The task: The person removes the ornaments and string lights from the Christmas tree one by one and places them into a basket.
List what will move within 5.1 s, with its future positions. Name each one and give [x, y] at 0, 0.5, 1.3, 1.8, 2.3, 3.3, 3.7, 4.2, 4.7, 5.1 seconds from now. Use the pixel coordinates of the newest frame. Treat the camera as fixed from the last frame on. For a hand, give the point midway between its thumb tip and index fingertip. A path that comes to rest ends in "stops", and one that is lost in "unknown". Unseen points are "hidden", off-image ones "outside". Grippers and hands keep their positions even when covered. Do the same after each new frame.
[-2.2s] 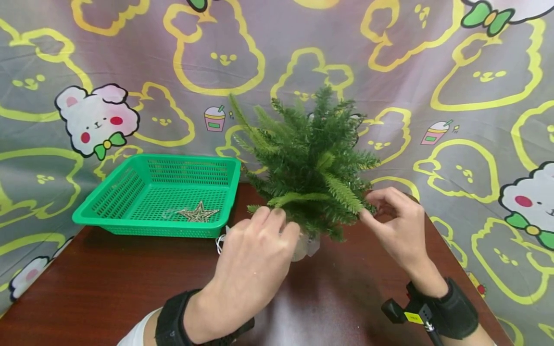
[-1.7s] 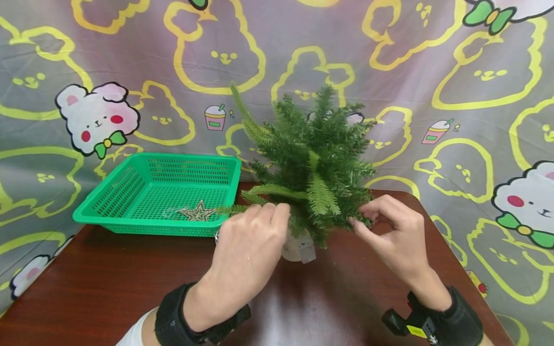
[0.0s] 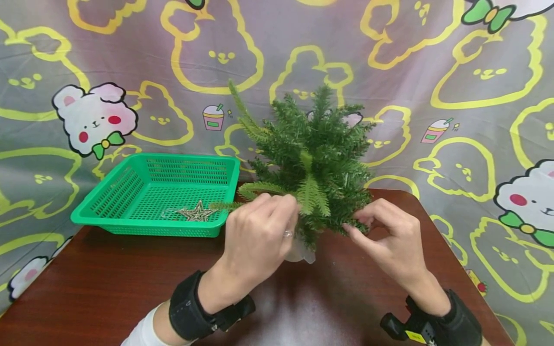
string lights with clear battery box: [299, 246] [294, 246] [290, 245] [290, 245] [290, 246] [291, 258] [292, 257] [281, 257] [256, 262] [242, 252]
left hand: [283, 215] [275, 211] [282, 214] [280, 225] [275, 227] [294, 232] [294, 235] [288, 232] [268, 229] [247, 222]
right hand: [351, 223] [344, 230] [338, 237] stops

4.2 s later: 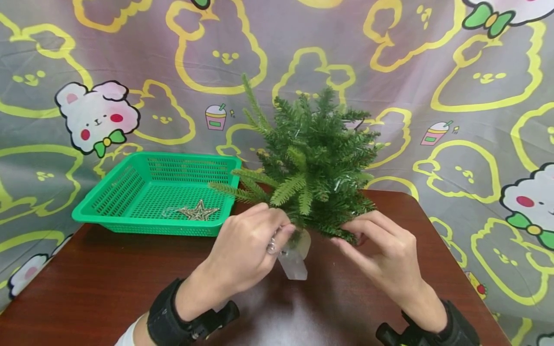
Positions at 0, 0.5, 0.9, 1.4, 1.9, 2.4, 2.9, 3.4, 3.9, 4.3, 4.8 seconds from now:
string lights with clear battery box: [285, 256] [260, 260] [247, 250] [228, 248] [213, 236] [202, 202] [180, 188] [176, 180] [182, 186] [186, 194] [191, 203]
left hand: [291, 231] [272, 227] [251, 220] [227, 212] [200, 191] [179, 167] [154, 148] [149, 147] [166, 158] [175, 165] [181, 179]

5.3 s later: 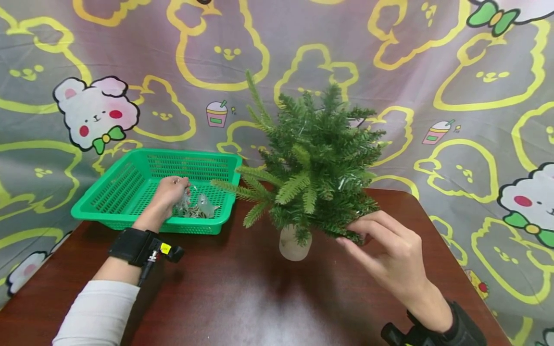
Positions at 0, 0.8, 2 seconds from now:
left hand: [187, 183] [172, 195] [172, 176]

